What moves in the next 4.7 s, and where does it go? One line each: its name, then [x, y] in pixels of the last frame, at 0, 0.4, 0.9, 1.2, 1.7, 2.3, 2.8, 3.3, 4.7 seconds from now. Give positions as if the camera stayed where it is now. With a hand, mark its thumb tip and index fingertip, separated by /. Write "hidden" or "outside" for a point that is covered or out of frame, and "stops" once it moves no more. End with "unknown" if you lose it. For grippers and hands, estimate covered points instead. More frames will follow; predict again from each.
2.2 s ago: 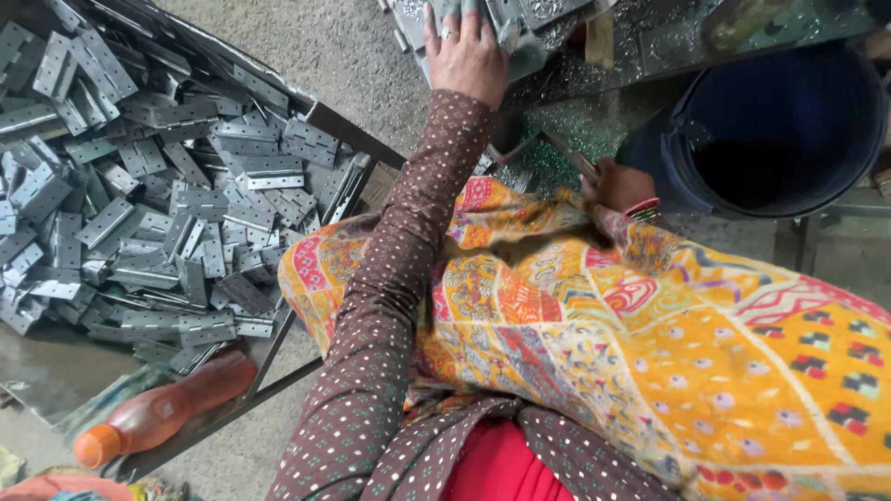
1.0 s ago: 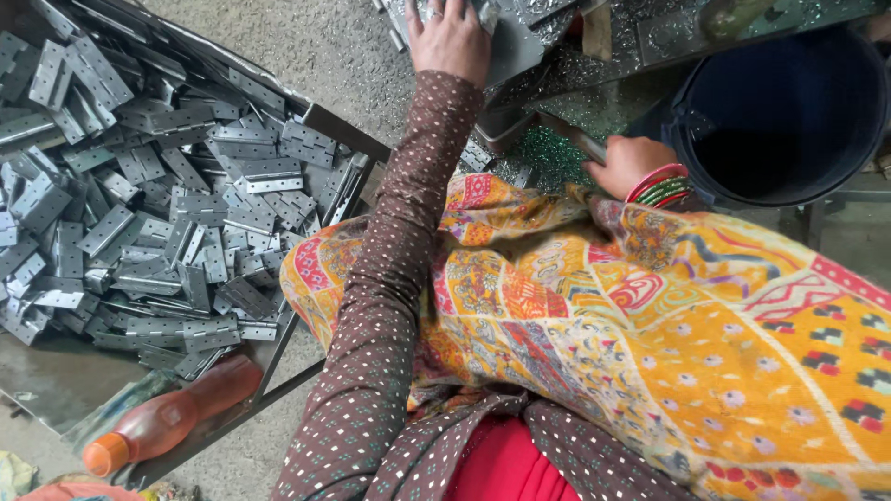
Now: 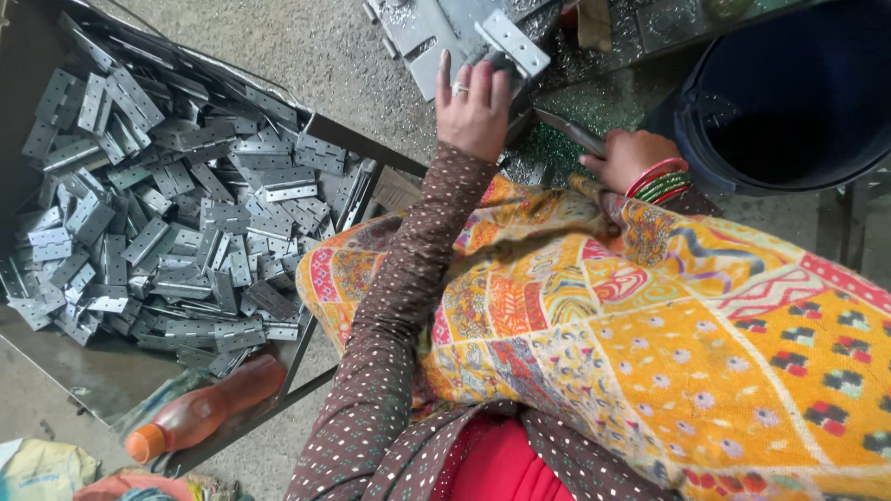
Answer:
metal crank lever: [560, 124] [559, 122] [561, 120] [562, 122] [564, 131] [564, 135] [567, 130] [564, 123] [573, 111]
steel hinge: [512, 43] [449, 20] [484, 20] [489, 14] [487, 7] [473, 12] [463, 8] [462, 12] hidden
left hand: [503, 74]/[494, 64] [473, 48]/[466, 15] [491, 71]/[478, 38] [499, 53]/[478, 28] [501, 55]/[480, 29] [493, 45]/[474, 17] [482, 33]/[466, 7] [478, 28]/[469, 6] [294, 186]/[292, 174]
right hand: [585, 160]/[615, 157] [585, 160]/[616, 155] [588, 161]/[619, 155] [589, 162]/[621, 157] [585, 163]/[607, 158] [587, 164]/[608, 158] [590, 164]/[613, 160] [594, 165]/[618, 159] [598, 155]/[636, 153]

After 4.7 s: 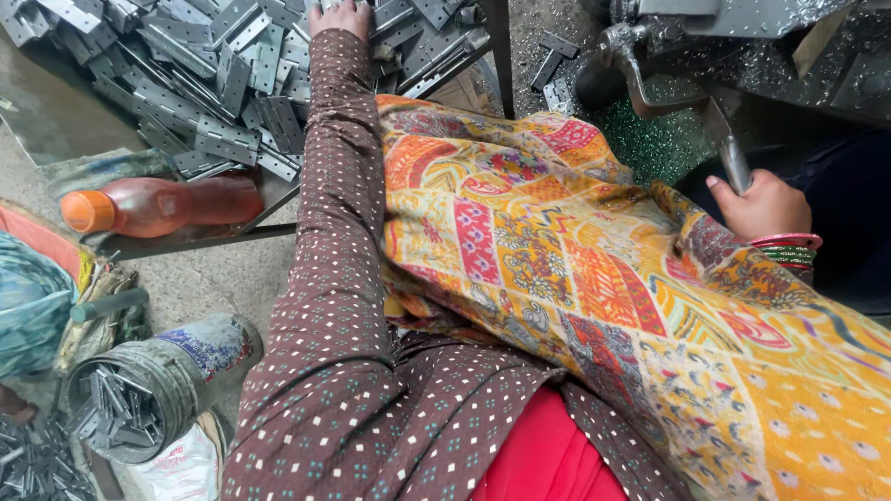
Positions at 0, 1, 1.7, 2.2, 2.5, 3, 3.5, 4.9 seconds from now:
metal crank lever: [717, 122] [703, 129] [708, 134] [709, 134] [704, 133] [692, 139] [702, 135] [699, 136]
steel hinge: hidden [377, 20] [752, 15] outside outside outside outside outside
left hand: [363, 25]/[368, 9] [388, 54]/[358, 13] [665, 74]/outside [768, 24]/outside [745, 30]/outside [742, 23]/outside [740, 22]/outside outside
right hand: [712, 181]/[744, 198] [702, 183]/[730, 192] [707, 190]/[728, 198] [710, 194]/[732, 203] [700, 189]/[717, 196] [693, 186]/[712, 193] [705, 195]/[721, 201] [701, 190]/[718, 195]

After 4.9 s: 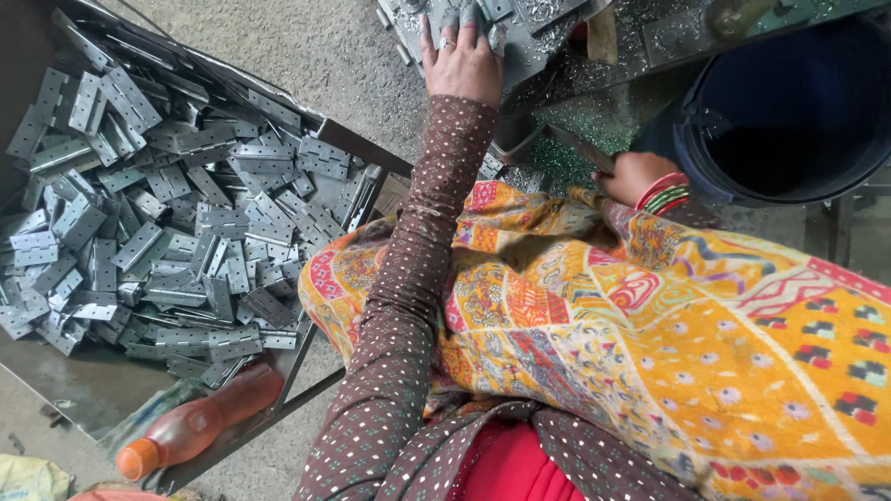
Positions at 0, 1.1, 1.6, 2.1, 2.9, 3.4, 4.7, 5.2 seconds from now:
steel hinge: [476, 13] [526, 59] [455, 30] [504, 35] [500, 23] [489, 26] [470, 19] hidden
left hand: [490, 40]/[478, 20] [520, 88]/[517, 76] [472, 56]/[459, 24] [522, 69]/[495, 40] [509, 52]/[487, 27] [501, 57]/[483, 33] [491, 35]/[479, 18] [342, 172]/[326, 165]
right hand: [594, 176]/[615, 171] [594, 168]/[622, 165] [592, 168]/[620, 163] [594, 169]/[624, 166] [597, 172]/[617, 171] [588, 174]/[609, 171] [596, 172]/[616, 166] [600, 172]/[641, 170]

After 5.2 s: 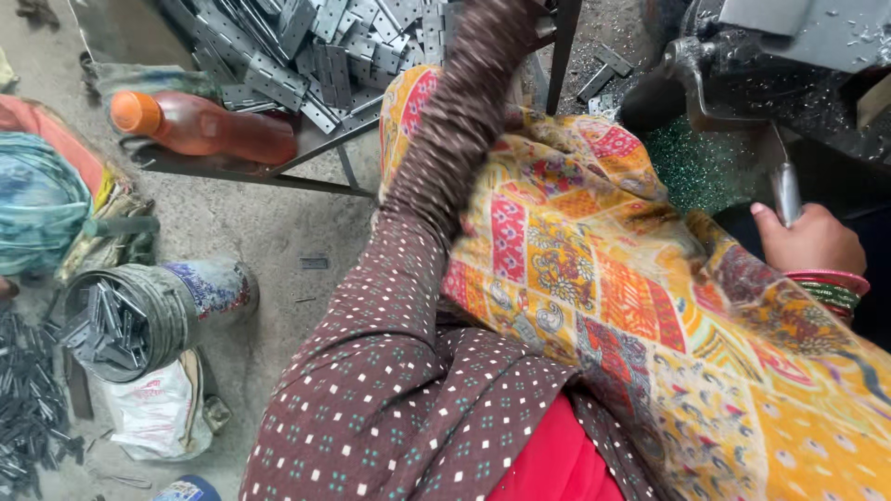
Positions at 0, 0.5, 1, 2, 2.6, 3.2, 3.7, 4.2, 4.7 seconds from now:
metal crank lever: [774, 146] [766, 152] [763, 150] [733, 143] [766, 146] [777, 142] [736, 156] [745, 156] [759, 146]
left hand: [530, 19]/outside outside outside outside [756, 2]/outside [817, 23]/outside [799, 41]/outside outside outside
right hand: [756, 212]/[792, 239] [748, 212]/[784, 232] [756, 209]/[791, 230] [735, 195]/[758, 203] [757, 197]/[786, 210] [768, 203]/[795, 215] [732, 205]/[745, 214] [739, 203]/[756, 214] [753, 208]/[774, 220]

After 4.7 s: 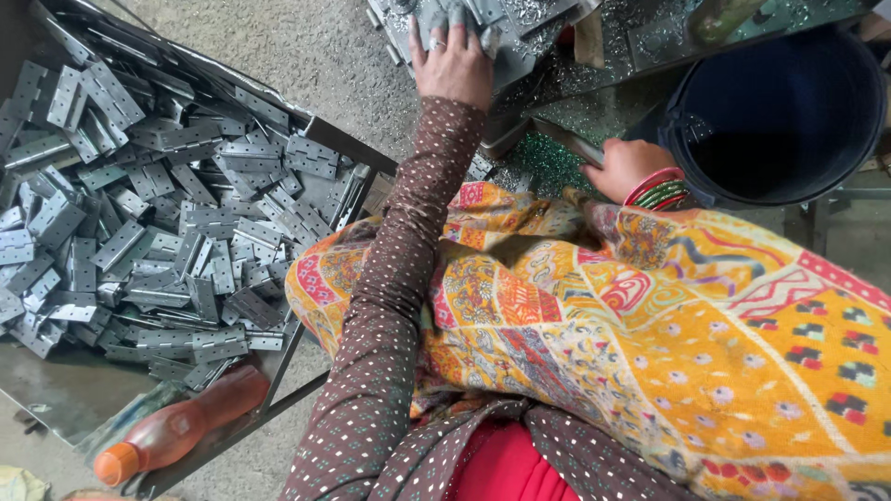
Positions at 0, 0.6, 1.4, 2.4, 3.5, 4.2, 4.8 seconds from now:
steel hinge: [471, 13] outside outside [521, 65] [490, 29] [485, 25] [483, 17]
left hand: [484, 49]/[470, 24] [479, 44]/[465, 20] [471, 27]/[462, 1] [497, 79]/[492, 70] [500, 71]/[476, 36] [493, 56]/[478, 29] [495, 53]/[477, 27]

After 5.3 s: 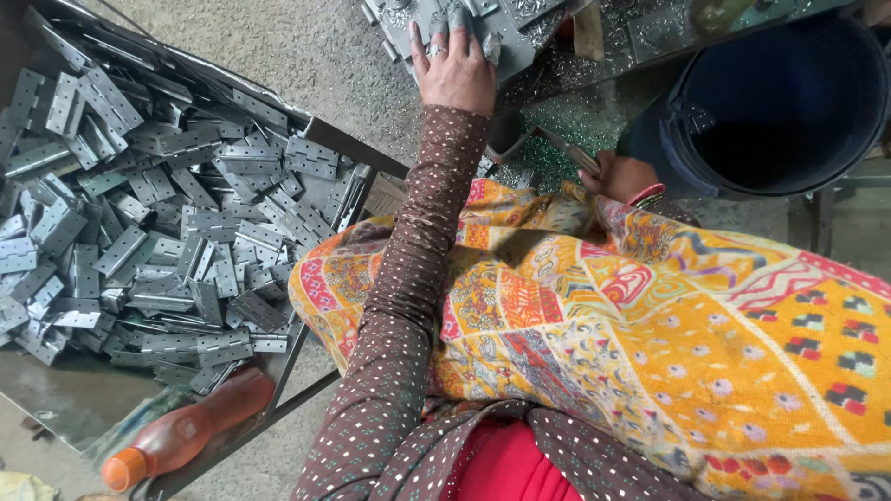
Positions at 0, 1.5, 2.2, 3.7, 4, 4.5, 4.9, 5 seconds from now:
metal crank lever: [555, 141] [561, 124] [545, 131] [550, 139] stops
steel hinge: hidden hidden [257, 189] [476, 38] [475, 38] [474, 23] [466, 32] [465, 37]
right hand: [580, 174]/[599, 171] [585, 169]/[624, 170] [573, 172]/[606, 169] [578, 179]/[605, 175] [572, 182]/[594, 178] [581, 179]/[603, 173] stops

